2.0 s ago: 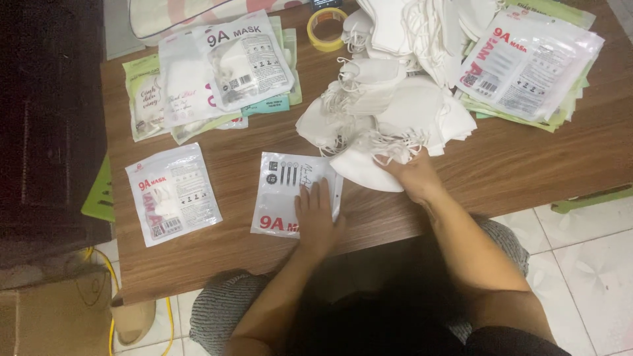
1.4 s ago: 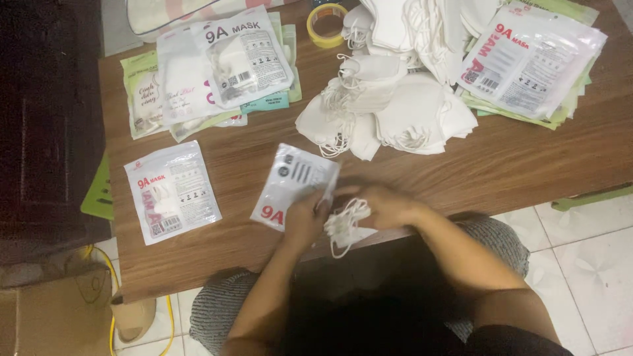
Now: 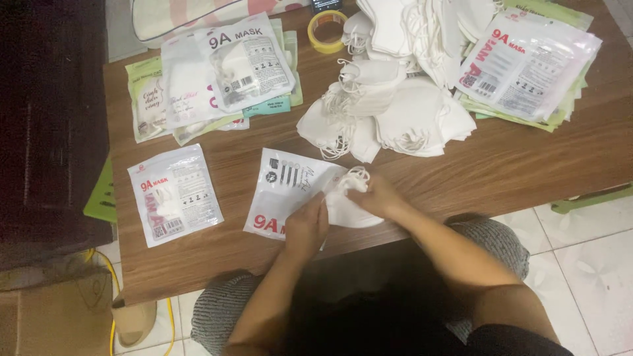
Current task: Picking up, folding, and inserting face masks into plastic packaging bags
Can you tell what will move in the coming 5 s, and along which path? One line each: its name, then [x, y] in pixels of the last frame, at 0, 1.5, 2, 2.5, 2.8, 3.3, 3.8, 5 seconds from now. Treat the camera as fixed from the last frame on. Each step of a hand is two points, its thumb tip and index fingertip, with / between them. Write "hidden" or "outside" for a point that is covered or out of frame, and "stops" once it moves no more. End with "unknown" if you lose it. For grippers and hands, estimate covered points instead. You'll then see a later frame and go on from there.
white 9A mask bag with red lettering: [291, 196] [343, 245] [342, 225] [308, 199] [277, 201] [158, 204] [145, 192] [168, 182]
left hand: [322, 204]/[321, 195] [333, 209]/[313, 181] [314, 199]/[318, 198] [262, 189]/[271, 189] [242, 199]/[224, 186] [231, 217]/[224, 209] [219, 222]/[209, 211] [289, 192]/[290, 183]
right hand: [347, 192]/[346, 184] [341, 219]/[333, 200] [342, 216]/[335, 196] [343, 200]/[337, 178] [310, 206]/[312, 195] [192, 194]/[205, 189] [174, 188]/[183, 181] [406, 119]/[417, 95]

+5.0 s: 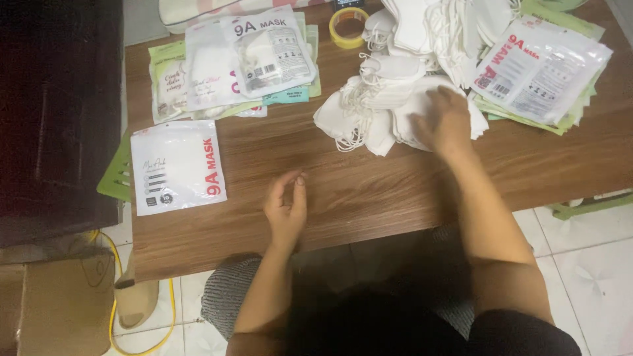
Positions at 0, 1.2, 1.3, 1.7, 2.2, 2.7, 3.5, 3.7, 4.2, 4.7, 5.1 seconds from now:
small stack of white face masks: [420, 114] [390, 146] [377, 145] [373, 142] [373, 144] [373, 127] stops
bundle of folded white face masks: hidden hidden hidden hidden hidden [341, 175] [329, 175] [329, 175] [330, 175] [324, 173] [344, 185]
left hand: [299, 179]/[300, 171] [326, 175]/[327, 169] [324, 175]/[326, 169] [325, 175]/[327, 168] [323, 174]/[325, 166] [321, 171]/[324, 165] [312, 168]/[316, 162] [312, 167]/[317, 162] [314, 170]/[318, 164] [308, 165]/[312, 161] [323, 172]/[328, 167]
right hand: [416, 116]/[427, 92] [385, 153]/[387, 128] [373, 152]/[379, 125] [381, 151]/[383, 126] [378, 144]/[377, 136] [352, 160]/[353, 158] [374, 155]/[375, 131] [375, 154]/[375, 134] [372, 155]/[371, 138] [367, 155]/[367, 150] [350, 172]/[350, 171]

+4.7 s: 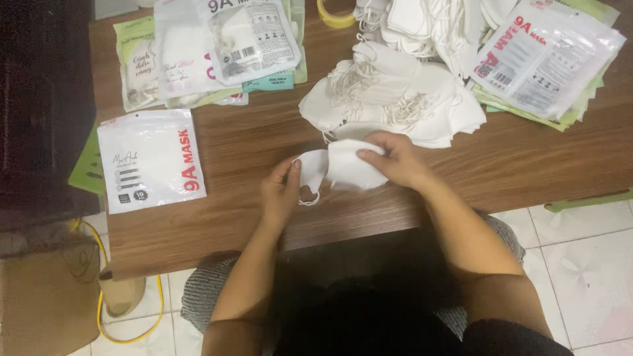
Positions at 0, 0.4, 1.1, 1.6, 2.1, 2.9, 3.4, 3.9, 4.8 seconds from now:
bundle of folded white face masks: [313, 171] [333, 184] [323, 177] [324, 176] [322, 176] [326, 177] [316, 175] [316, 175] [333, 184]
left hand: [295, 163]/[300, 158] [311, 169]/[316, 164] [303, 170]/[308, 165] [299, 173]/[311, 159] [303, 172]/[309, 163] [312, 172]/[315, 166] [299, 165]/[301, 163] [298, 163]/[303, 164] [312, 168]/[315, 169]
right hand: [359, 153]/[358, 147] [340, 171]/[340, 169] [351, 153]/[349, 137] [370, 149]/[370, 127] [373, 143]/[371, 132] [330, 176]/[334, 164] [365, 157]/[367, 131] [368, 147]/[366, 136] [346, 166]/[347, 165]

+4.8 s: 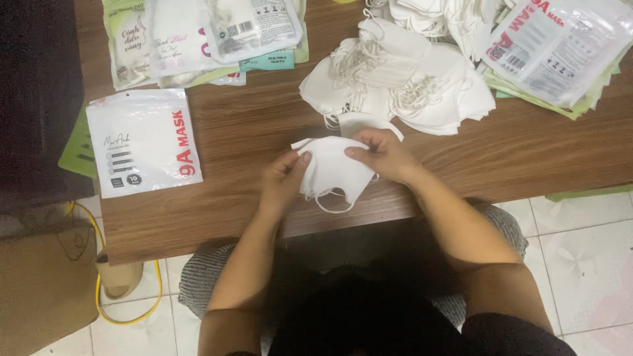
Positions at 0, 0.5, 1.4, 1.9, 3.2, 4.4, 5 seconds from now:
bundle of folded white face masks: [333, 169] [331, 170] [322, 164] [302, 151] [323, 161] [334, 171] [321, 158]
left hand: [312, 152]/[315, 153] [315, 155]/[317, 155] [303, 153]/[306, 156] [289, 146]/[292, 148] [299, 147]/[303, 149] [317, 157]/[318, 156] [295, 149]/[299, 151]
right hand: [347, 151]/[348, 149] [341, 154]/[342, 149] [373, 136]/[373, 122] [377, 129]/[377, 123] [373, 143]/[379, 125] [342, 155]/[345, 150] [374, 139]/[375, 123]

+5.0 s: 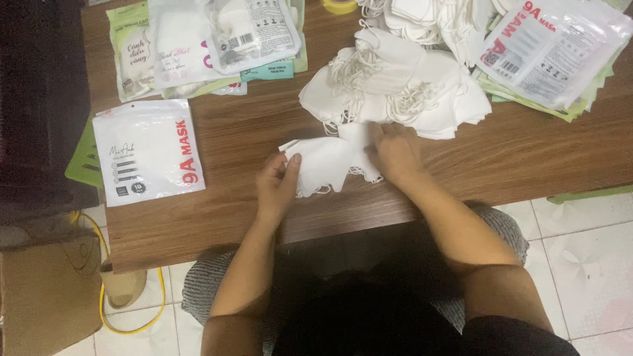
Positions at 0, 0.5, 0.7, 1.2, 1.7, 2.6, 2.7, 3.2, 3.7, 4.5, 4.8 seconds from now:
small stack of white face masks: [360, 144] [360, 144] [360, 144] [360, 144] [360, 144] [360, 144] [360, 144] [372, 138] [369, 134] [383, 134] [377, 156]
bundle of folded white face masks: [320, 164] [301, 155] [306, 159] [333, 175] [322, 164] [317, 164] [316, 164] [313, 160] [312, 161] [329, 172] [313, 162]
left hand: [295, 156]/[298, 158] [281, 150]/[284, 152] [287, 153]/[291, 152] [309, 161]/[312, 161] [297, 156]/[299, 155] [296, 159]/[294, 150] [296, 160]/[295, 150] [297, 161]/[297, 151] [297, 161]/[299, 151] [313, 165]/[313, 164] [299, 157]/[302, 156]
right hand: [372, 144]/[373, 130] [378, 128]/[379, 120] [366, 140]/[366, 136] [342, 162]/[344, 157] [368, 143]/[371, 127] [380, 142]/[380, 138] [377, 137]/[377, 135] [386, 122]/[387, 121] [384, 124]/[385, 123] [348, 158]/[346, 148] [383, 145]/[395, 133]

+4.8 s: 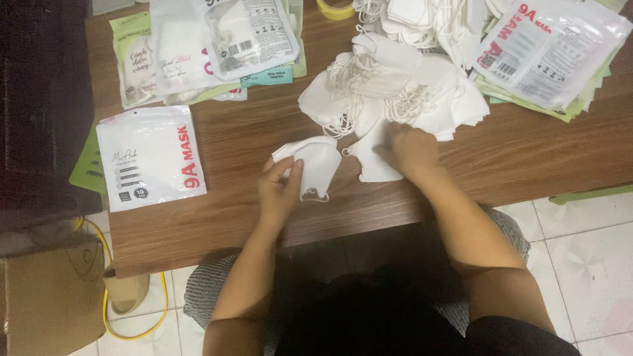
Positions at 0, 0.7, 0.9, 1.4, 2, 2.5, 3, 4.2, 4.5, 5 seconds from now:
small stack of white face masks: [376, 158] [372, 167] [363, 170] hidden hidden hidden hidden hidden hidden hidden
bundle of folded white face masks: [313, 165] [311, 166] [306, 163] [342, 187] [314, 170] [328, 187] [331, 195] [337, 182] [337, 185] [334, 175]
left hand: [298, 161]/[302, 159] [299, 161]/[300, 160] [298, 160]/[297, 157] [327, 175]/[326, 171] [286, 156]/[290, 160] [315, 169]/[311, 160] [298, 169]/[314, 165] [314, 175]/[314, 155] [318, 181]/[306, 148] [335, 172]/[324, 147]
right hand: [382, 148]/[394, 136] [375, 150]/[376, 136] [364, 156]/[362, 148] [341, 170]/[341, 162] [338, 207]/[328, 172] [347, 189]/[335, 169] [339, 199]/[337, 166] [335, 190]/[341, 147] [336, 186]/[342, 170] [337, 180]/[341, 169]

